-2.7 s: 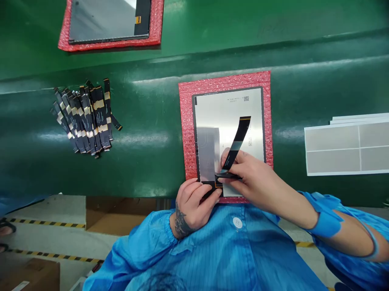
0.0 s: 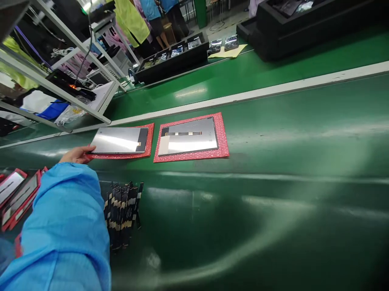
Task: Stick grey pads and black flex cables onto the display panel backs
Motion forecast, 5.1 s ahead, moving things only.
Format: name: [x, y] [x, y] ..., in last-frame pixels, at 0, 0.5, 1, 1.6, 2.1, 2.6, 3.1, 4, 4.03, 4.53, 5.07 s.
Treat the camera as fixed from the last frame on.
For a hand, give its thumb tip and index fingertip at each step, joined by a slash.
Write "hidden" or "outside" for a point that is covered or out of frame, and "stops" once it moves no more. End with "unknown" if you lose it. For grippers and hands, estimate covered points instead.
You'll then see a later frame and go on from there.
display panel on red bubble wrap: hidden hidden outside [253, 286] stops

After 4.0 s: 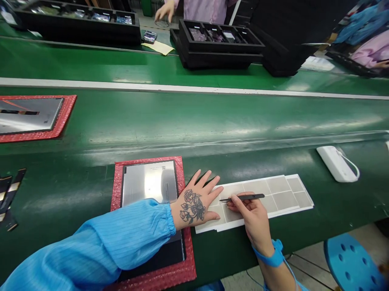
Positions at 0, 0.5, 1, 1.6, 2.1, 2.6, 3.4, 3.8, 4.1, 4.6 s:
grey adhesive pad: [224, 194] [212, 196] [184, 197] [165, 233] [169, 238] [166, 239] [167, 240] [169, 238] stops
black tweezers: [243, 198] [246, 198] [252, 237] [208, 282] [212, 257] [211, 261] [211, 258] stops
left hand: [222, 219]/[222, 188] [225, 228]/[232, 212] [202, 279]/[199, 273] [130, 270]/[130, 270] [140, 255]/[130, 274] [144, 254]/[135, 275] [145, 255]/[138, 273] [145, 255]/[140, 270] [146, 253]/[141, 266] [147, 252]/[141, 265]
right hand: [232, 195]/[236, 197] [234, 196]/[237, 193] [227, 250]/[234, 212] [183, 286]/[198, 258] [195, 258]/[203, 246] [195, 256]/[198, 250] [195, 252]/[198, 248] stops

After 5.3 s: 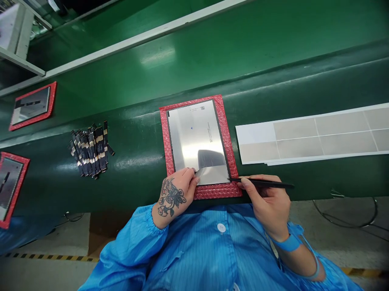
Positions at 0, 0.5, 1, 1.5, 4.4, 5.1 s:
black flex cable: hidden hidden hidden hidden [149, 155] [214, 145]
grey adhesive pad: [213, 175] [213, 175] [213, 174] [212, 175] [202, 176] [202, 176]
black tweezers: [262, 183] [262, 182] [262, 182] [262, 183] [212, 177] [207, 159]
left hand: [195, 176]/[193, 184] [195, 177]/[193, 185] [195, 178]/[192, 184] [202, 189]/[196, 196] [142, 164]/[144, 172] [188, 184]/[194, 177]
right hand: [242, 177]/[246, 177] [241, 177]/[246, 177] [242, 177]/[247, 177] [242, 177]/[246, 177] [185, 185]/[192, 180] [201, 159]/[198, 164]

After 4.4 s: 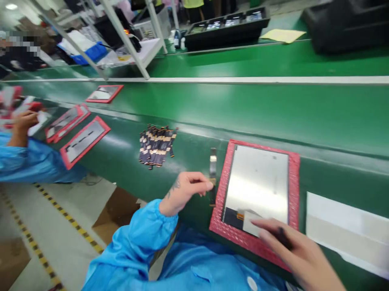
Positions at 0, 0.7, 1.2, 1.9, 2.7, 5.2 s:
black flex cable: [213, 175] [283, 181] [267, 166] [269, 170] [250, 88] [250, 88]
black tweezers: [281, 237] [263, 208] [255, 215] [252, 217] [318, 245] [281, 236]
left hand: [213, 184]/[206, 189] [238, 223]/[244, 218] [234, 224]/[244, 224] [238, 229]/[245, 224] [208, 212]/[208, 190] unknown
right hand: [249, 228]/[242, 221] [256, 204]/[249, 206] [252, 211]/[245, 216] [252, 211]/[242, 216] [302, 238]/[294, 227] [281, 230]/[268, 226]

